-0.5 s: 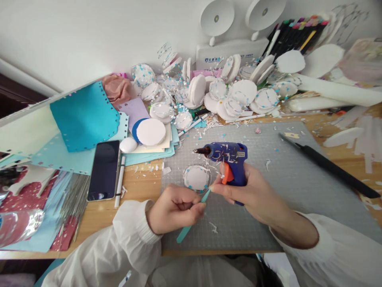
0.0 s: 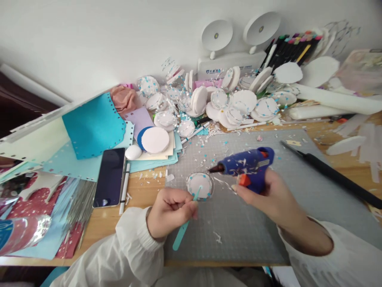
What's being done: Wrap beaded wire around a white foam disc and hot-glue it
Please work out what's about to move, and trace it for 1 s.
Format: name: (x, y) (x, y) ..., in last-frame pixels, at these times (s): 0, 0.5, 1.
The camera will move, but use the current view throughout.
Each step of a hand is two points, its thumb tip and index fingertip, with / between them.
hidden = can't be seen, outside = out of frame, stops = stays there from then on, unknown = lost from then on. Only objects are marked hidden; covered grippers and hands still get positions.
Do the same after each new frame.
blue hot glue gun: (248, 163) (246, 173) (247, 173)
left hand: (200, 201)/(192, 223) (194, 203)/(187, 226) (194, 204)/(183, 226)
right hand: (229, 187)/(239, 183) (238, 186)/(248, 195) (239, 185)/(247, 194)

